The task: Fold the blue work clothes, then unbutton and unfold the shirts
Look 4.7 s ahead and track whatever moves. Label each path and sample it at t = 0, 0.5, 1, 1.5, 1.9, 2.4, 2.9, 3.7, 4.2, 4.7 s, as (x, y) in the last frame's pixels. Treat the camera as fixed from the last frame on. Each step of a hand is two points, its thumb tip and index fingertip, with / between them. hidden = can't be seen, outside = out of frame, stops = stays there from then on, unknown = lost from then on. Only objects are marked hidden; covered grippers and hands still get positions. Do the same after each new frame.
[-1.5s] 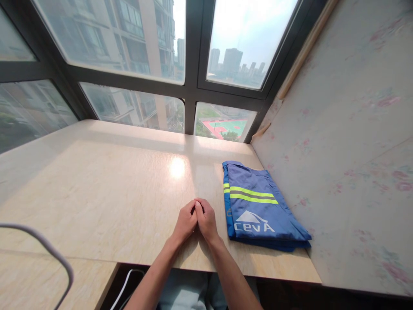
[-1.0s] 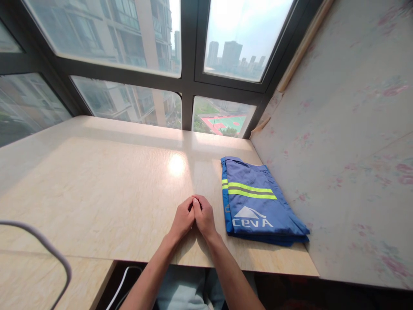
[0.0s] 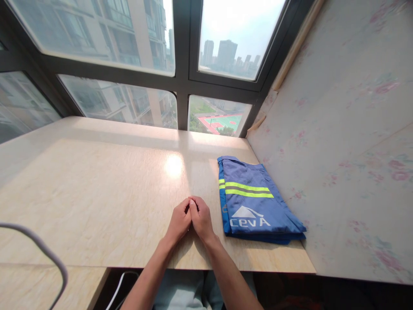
right hand: (193, 201)/(187, 199) (193, 201)/(187, 199) (193, 201)/(187, 199) (192, 201)/(187, 200) (193, 202)/(187, 200) (193, 201)/(187, 201) (193, 200)/(188, 200) (196, 199)/(188, 200) (197, 203)/(190, 200) (233, 231)/(224, 226)

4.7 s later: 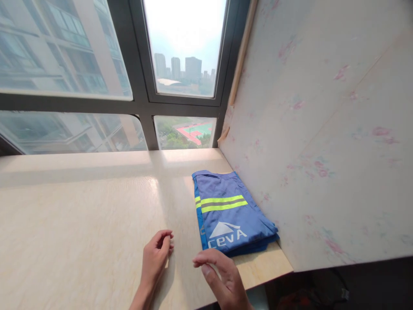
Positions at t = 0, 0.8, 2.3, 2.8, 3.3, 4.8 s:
purple-blue work shirt with yellow stripes: (228, 210) (227, 210) (129, 244) (109, 246) stops
right hand: (206, 263)/(196, 261) (249, 210)/(250, 202) (196, 236)/(193, 221) (221, 227)/(218, 214) (225, 221)/(220, 213) (215, 212)/(212, 209)

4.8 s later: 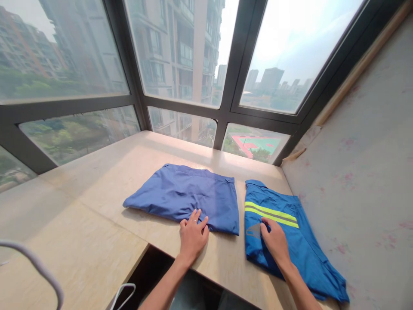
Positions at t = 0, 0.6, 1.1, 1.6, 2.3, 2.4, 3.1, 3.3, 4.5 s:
purple-blue work shirt with yellow stripes: (189, 196) (185, 196) (183, 190) (201, 180) (198, 193) (199, 194) (202, 195) (204, 194) (204, 192)
left hand: (205, 226)/(209, 219) (205, 226)/(208, 217) (211, 219)/(210, 205) (203, 190)/(204, 189) (180, 202)/(178, 202) (181, 202)/(179, 203) (195, 215)/(192, 225) (197, 211)/(196, 220) (203, 217)/(205, 211)
right hand: (261, 223)/(258, 220) (228, 184)/(231, 180) (228, 177)/(226, 176) (230, 217)/(219, 213) (234, 242)/(229, 233) (234, 241)/(229, 232) (199, 218)/(197, 212) (202, 214)/(202, 215) (207, 212)/(205, 207)

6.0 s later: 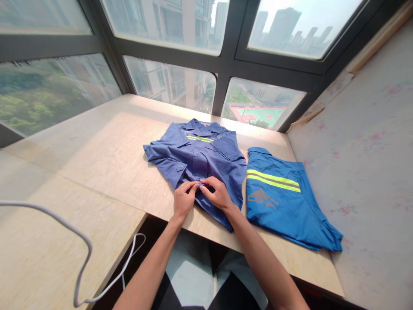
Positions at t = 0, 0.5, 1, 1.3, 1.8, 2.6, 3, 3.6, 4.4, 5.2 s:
left hand: (197, 184)/(201, 183) (199, 185)/(202, 183) (197, 186)/(201, 185) (197, 187)/(202, 187) (198, 186)/(203, 189) (201, 186)/(203, 188) (207, 190)/(206, 185) (203, 189)/(202, 189) (203, 188)/(202, 191) (204, 188)/(204, 195)
right hand: (200, 187)/(199, 184) (201, 188)/(200, 183) (202, 191)/(199, 183) (204, 192)/(199, 185) (206, 189)/(202, 186) (206, 187)/(205, 188) (208, 185)/(206, 187) (203, 191)/(203, 184) (206, 193)/(198, 181) (204, 196)/(200, 180)

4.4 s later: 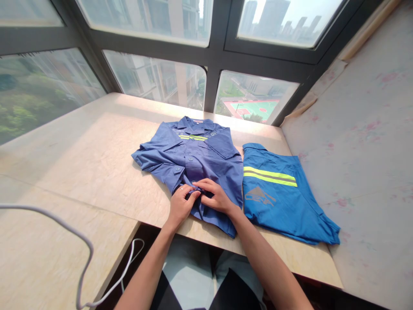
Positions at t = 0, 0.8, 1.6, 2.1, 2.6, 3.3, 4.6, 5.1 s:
left hand: (198, 191)/(197, 193) (199, 191)/(199, 197) (194, 189)/(192, 202) (201, 195)/(198, 197) (199, 195)/(199, 195) stops
right hand: (201, 196)/(192, 184) (199, 199)/(194, 183) (200, 197)/(195, 194) (201, 192)/(196, 192) (202, 188)/(197, 189) (201, 188)/(201, 192) (201, 187)/(202, 189) (200, 186)/(201, 189)

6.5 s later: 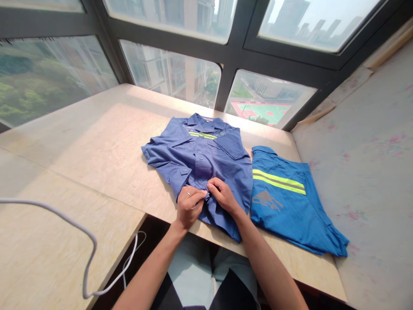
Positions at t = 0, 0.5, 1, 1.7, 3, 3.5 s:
left hand: (204, 194)/(208, 196) (209, 198)/(213, 200) (210, 200)/(214, 202) (206, 194)/(204, 196) (197, 183)/(193, 183) (186, 182)/(185, 186)
right hand: (208, 184)/(208, 190) (210, 185)/(207, 189) (208, 186)/(208, 192) (207, 185)/(205, 189) (201, 194)/(197, 191) (220, 177)/(219, 175)

